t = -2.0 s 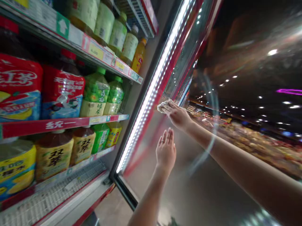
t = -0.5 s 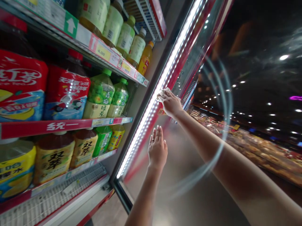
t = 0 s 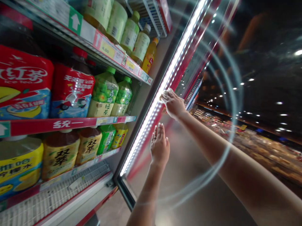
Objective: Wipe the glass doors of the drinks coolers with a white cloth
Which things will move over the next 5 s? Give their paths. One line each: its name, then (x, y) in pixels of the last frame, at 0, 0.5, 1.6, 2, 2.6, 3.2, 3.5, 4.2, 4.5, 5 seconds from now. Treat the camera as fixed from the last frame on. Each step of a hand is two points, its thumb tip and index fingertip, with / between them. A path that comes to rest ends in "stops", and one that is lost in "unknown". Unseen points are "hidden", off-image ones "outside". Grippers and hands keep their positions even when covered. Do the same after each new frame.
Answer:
white cloth: (166, 96) (163, 101) (164, 110) (169, 113) (171, 116) (180, 121) (182, 119) (198, 125) (199, 133) (214, 138)
glass cooler door with LED strips: (217, 119) (215, 124) (213, 131) (214, 131) (218, 132) (220, 133) (223, 135) (226, 139) (225, 139) (228, 142)
left hand: (164, 139)/(163, 124) (161, 140)/(160, 125) (161, 140)/(159, 126) (162, 140)/(161, 127) (166, 141)/(165, 127) (167, 140)/(166, 127) (171, 142)/(172, 128) (175, 144)/(176, 131) (182, 149)/(184, 134) (187, 151)/(190, 134)
right hand: (165, 102)/(158, 97) (163, 106)/(155, 101) (166, 114)/(156, 109) (172, 116)/(162, 113) (178, 118)/(166, 115) (188, 123)/(174, 119) (191, 124)/(176, 119) (207, 130)/(190, 127) (210, 137)/(192, 133) (226, 144)/(206, 138)

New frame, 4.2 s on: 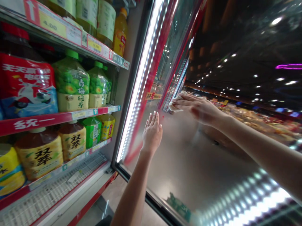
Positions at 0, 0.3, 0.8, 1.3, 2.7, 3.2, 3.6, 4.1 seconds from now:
white cloth: (176, 104) (178, 111) (190, 113) (200, 116) (236, 129) (256, 134) (267, 146) (286, 153)
glass cooler door with LED strips: (201, 113) (199, 113) (202, 115) (203, 114) (213, 115) (229, 116) (246, 120) (238, 119)
left hand: (159, 126)/(159, 113) (165, 128)/(166, 115) (169, 129)/(171, 114) (174, 132)/(176, 116) (196, 144)/(205, 127) (204, 157)/(219, 139) (225, 164)/(241, 142) (242, 167)/(249, 146)
right hand: (184, 108)/(170, 107) (187, 114)/(171, 113) (200, 117)/(183, 115) (211, 119)/(193, 116) (252, 135)/(226, 130) (267, 142)/(249, 132) (280, 152)/(256, 145) (298, 162)/(274, 150)

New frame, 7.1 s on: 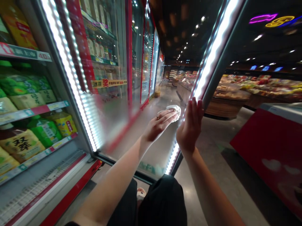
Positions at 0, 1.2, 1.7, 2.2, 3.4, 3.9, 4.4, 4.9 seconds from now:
white cloth: (173, 113) (178, 115) (156, 114) (145, 107) (121, 100) (112, 99) (107, 98) (103, 98)
glass cooler door with LED strips: (139, 94) (142, 98) (143, 98) (141, 101) (143, 98) (140, 99) (138, 97) (133, 90)
left hand: (171, 121)/(181, 113) (175, 126)/(185, 121) (155, 120)/(163, 113) (145, 115)/(149, 108) (122, 105)/(125, 97) (114, 104)/(117, 96) (108, 102)/(111, 95) (104, 102)/(106, 95)
right hand: (189, 119)/(189, 100) (184, 136)/(190, 123) (168, 130)/(174, 118) (151, 129)/(152, 117) (141, 127)/(141, 115) (127, 122)/(124, 110) (127, 121)/(125, 108) (121, 119)/(118, 105)

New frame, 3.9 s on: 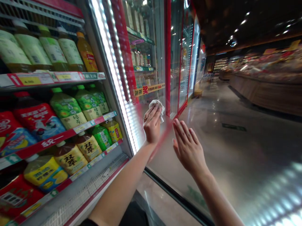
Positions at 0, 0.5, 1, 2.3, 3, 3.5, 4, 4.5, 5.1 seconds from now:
white cloth: (157, 109) (150, 108) (145, 107) (127, 106) (137, 112) (148, 113) (157, 113) (165, 112) (176, 117)
glass cooler door with LED strips: (198, 107) (192, 104) (184, 94) (175, 101) (178, 101) (185, 103) (187, 102) (184, 105) (187, 103)
left hand: (159, 114)/(163, 106) (151, 112)/(155, 104) (146, 111)/(148, 103) (128, 109)/(129, 101) (138, 116)/(141, 108) (147, 119)/(150, 109) (157, 118)/(162, 110) (166, 119)/(171, 110) (178, 123)/(184, 115)
right hand: (176, 140)/(175, 124) (175, 137)/(175, 122) (167, 133)/(164, 117) (157, 125)/(152, 109) (169, 140)/(166, 122) (170, 140)/(167, 122) (183, 146)/(181, 126) (196, 151)/(192, 131) (210, 160)/(207, 139)

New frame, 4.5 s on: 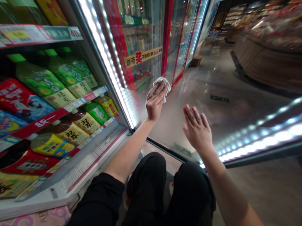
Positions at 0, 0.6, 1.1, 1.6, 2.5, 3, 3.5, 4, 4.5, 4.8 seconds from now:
white cloth: (161, 89) (171, 95) (189, 103) (208, 111) (262, 127) (243, 124) (237, 131) (245, 137) (217, 123) (202, 123)
glass cooler door with LED strips: (182, 82) (185, 80) (189, 79) (196, 76) (205, 77) (200, 85) (194, 95) (196, 100) (193, 97) (191, 96)
left hand: (162, 96)/(167, 87) (173, 100)/(180, 93) (188, 109)/(201, 102) (202, 118)/(223, 115) (251, 136)/(278, 135) (232, 133)/(263, 133) (227, 138)/(256, 138) (234, 146)/(260, 147) (207, 131)/(226, 128) (197, 129)/(215, 127)
right hand: (184, 124)/(185, 109) (194, 130)/(197, 116) (204, 134)/(206, 120) (234, 146)/(243, 132) (255, 160)/(271, 148) (257, 163)/(275, 154) (251, 164)/(270, 157) (249, 167)/(266, 158) (220, 151)/(239, 147) (212, 143)/(232, 138)

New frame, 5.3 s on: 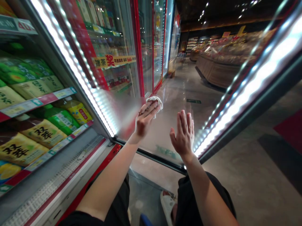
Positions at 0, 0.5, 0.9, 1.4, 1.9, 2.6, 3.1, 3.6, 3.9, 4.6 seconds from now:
white cloth: (154, 105) (143, 97) (125, 98) (118, 97) (111, 94) (107, 98) (103, 97) (94, 93) (96, 96) (99, 98)
glass cooler door with LED strips: (153, 85) (152, 86) (146, 87) (142, 85) (138, 83) (135, 83) (130, 82) (130, 83) (130, 82) (135, 87)
left hand: (155, 113)/(162, 104) (144, 106)/(148, 95) (126, 104)/(129, 96) (121, 106)/(117, 91) (115, 102)/(111, 88) (111, 102)/(108, 92) (105, 101)/(103, 91) (97, 97)/(93, 86) (98, 99)/(93, 88) (102, 104)/(97, 91)
right hand: (172, 128)/(179, 114) (164, 131)/(167, 119) (152, 125)/(147, 111) (141, 113)/(132, 98) (132, 118)/(120, 104) (127, 115)/(113, 101) (122, 116)/(106, 103) (121, 117)/(106, 104) (122, 117)/(107, 104) (132, 127)/(118, 115)

